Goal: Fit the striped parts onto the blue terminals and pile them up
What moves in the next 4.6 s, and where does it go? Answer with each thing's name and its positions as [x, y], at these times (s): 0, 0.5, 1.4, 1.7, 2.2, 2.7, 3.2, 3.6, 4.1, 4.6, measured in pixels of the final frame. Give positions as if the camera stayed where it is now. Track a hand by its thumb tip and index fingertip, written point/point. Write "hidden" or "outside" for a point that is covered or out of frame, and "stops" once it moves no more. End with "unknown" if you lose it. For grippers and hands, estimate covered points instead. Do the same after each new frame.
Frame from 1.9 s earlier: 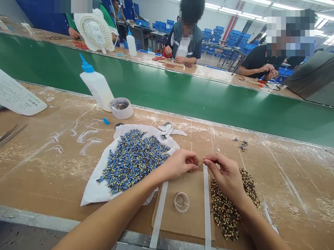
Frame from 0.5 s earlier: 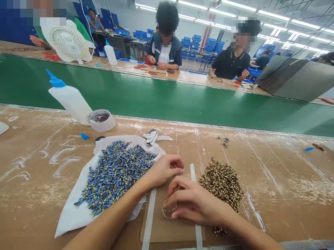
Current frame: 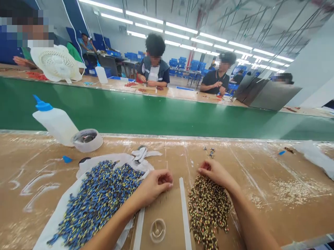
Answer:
small blue terminal: hidden hidden [183, 140] [182, 141] [181, 143] [177, 144] [179, 140] [176, 138] [178, 141] [180, 145]
small brown striped part: hidden hidden [188, 137] [186, 139] [184, 141] [180, 144] [183, 138] [179, 137] [181, 139] [183, 143]
left hand: [173, 186]/[173, 186] [167, 162]/[165, 163] [184, 143]/[185, 145] [182, 141]/[184, 144] [178, 143]/[179, 150] [171, 145]/[171, 152] [178, 141]/[178, 147] [175, 138]/[174, 144] [176, 141]/[180, 148] [175, 143]/[177, 156]
right hand: [201, 170]/[203, 172] [197, 160]/[197, 163] [190, 140]/[187, 140] [188, 141]/[187, 142] [185, 145]/[188, 149] [181, 146]/[183, 152] [184, 141]/[184, 141] [180, 140]/[180, 143] [185, 141]/[184, 145] [184, 144]/[184, 151]

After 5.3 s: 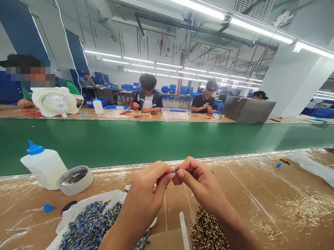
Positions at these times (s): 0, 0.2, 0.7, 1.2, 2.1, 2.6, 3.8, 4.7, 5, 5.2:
small blue terminal: [174, 172] [175, 171] [177, 173] [176, 171] [176, 176] [177, 178] [215, 174] hidden hidden hidden
small brown striped part: [176, 169] [178, 169] [180, 170] [178, 169] [178, 174] [179, 176] [217, 173] hidden hidden hidden
left hand: [172, 174]/[174, 185] [174, 173]/[176, 179] [175, 174]/[179, 178] [175, 175]/[179, 178] [171, 177]/[174, 190] [172, 181]/[175, 193] [118, 239]/[119, 247] [135, 220]/[142, 213] [156, 222]/[159, 222] [162, 227]/[165, 224]
right hand: [178, 170]/[179, 177] [180, 170]/[180, 173] [181, 171]/[179, 174] [180, 170]/[179, 174] [179, 175]/[179, 183] [181, 176]/[181, 183] [217, 168]/[216, 169] [218, 177]/[217, 174] [217, 177]/[216, 174] [187, 223]/[183, 220]

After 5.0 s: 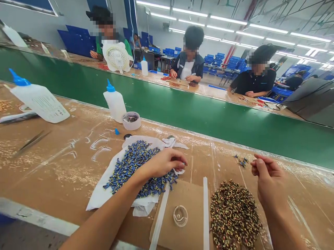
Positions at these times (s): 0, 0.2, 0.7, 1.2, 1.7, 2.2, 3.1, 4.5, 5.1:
thin wooden glue stick: [180, 213] [180, 213] [181, 214] [182, 213] [189, 207] [206, 176] [201, 178] [177, 209] [177, 209]
small blue terminal: hidden hidden hidden hidden hidden [199, 181] [198, 181] hidden [196, 172]
left hand: [185, 166]/[187, 168] [189, 172]/[191, 172] [198, 184]/[198, 182] [198, 184]/[199, 182] [198, 182]/[201, 181] [201, 185]/[200, 183] [200, 186]/[199, 184] [199, 182]/[197, 182] [199, 175]/[195, 172]
right hand: [257, 159]/[254, 157] [214, 179]/[208, 176] [181, 208]/[180, 210] [182, 208]/[180, 209] [194, 198]/[193, 201] [212, 173]/[212, 172] [207, 176]/[206, 175] [234, 177]/[231, 177] [235, 167]/[233, 170]

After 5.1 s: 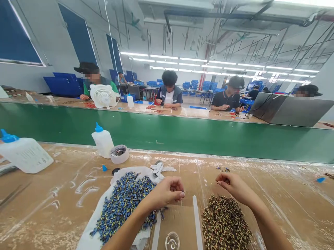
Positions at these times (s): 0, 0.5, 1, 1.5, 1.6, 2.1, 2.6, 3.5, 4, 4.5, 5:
small blue terminal: [183, 193] [191, 152] [195, 152] [194, 155] [194, 157] [193, 162] [190, 161] [193, 155] [192, 158] [189, 160] [185, 162]
small brown striped part: hidden [204, 148] [198, 150] [197, 154] [196, 155] [195, 161] [192, 161] [196, 155] [195, 158] [191, 160] [186, 161]
left hand: [186, 194]/[183, 193] [191, 155]/[194, 155] [194, 154]/[196, 156] [191, 154]/[195, 158] [190, 154]/[193, 159] [187, 159]/[188, 168] [186, 161]/[186, 167] [191, 156]/[192, 164] [185, 159]/[191, 167] [182, 162]/[186, 172] [180, 165]/[189, 174]
right hand: [218, 180]/[218, 183] [206, 150]/[204, 149] [200, 152]/[198, 152] [199, 158]/[198, 159] [198, 159]/[199, 161] [196, 162]/[199, 169] [194, 162]/[195, 169] [197, 156]/[196, 155] [197, 158]/[198, 164] [192, 161]/[193, 167] [188, 165]/[188, 165]

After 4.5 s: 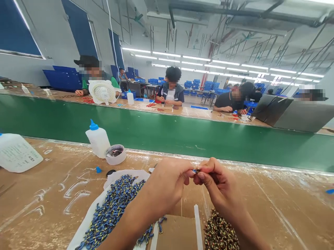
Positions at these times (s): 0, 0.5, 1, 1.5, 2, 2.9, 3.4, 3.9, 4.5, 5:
small blue terminal: [195, 171] [190, 173] [190, 168] [194, 165] [193, 165] [202, 162] [195, 165] [208, 156] [200, 161] [196, 164]
small brown striped part: [198, 171] [192, 172] [193, 166] [196, 163] [195, 164] [206, 159] [199, 162] [212, 153] [203, 159] [198, 162]
left hand: [186, 173]/[192, 186] [184, 177]/[195, 189] [191, 168]/[197, 173] [196, 167]/[192, 179] [193, 166]/[188, 182] unknown
right hand: [199, 172]/[200, 179] [194, 177]/[193, 177] [194, 168]/[190, 171] [201, 164]/[199, 168] [198, 165]/[200, 171] [208, 160]/[206, 162] [201, 163]/[199, 164] [214, 154]/[212, 158] [206, 160]/[204, 165] [201, 162]/[200, 171]

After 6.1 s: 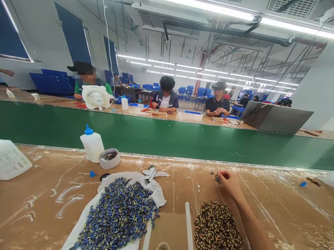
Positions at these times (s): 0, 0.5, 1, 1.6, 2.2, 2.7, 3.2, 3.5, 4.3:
small blue terminal: hidden hidden hidden [143, 192] [160, 181] [165, 194] [165, 191] [167, 196] [176, 200]
right hand: [218, 173]/[218, 176] [223, 175]/[223, 177] [225, 174]/[224, 175] [227, 178]/[227, 181] [225, 178]/[225, 182] [222, 178]/[223, 181] [221, 176]/[221, 179] [222, 175]/[222, 175] [175, 235]/[175, 240]

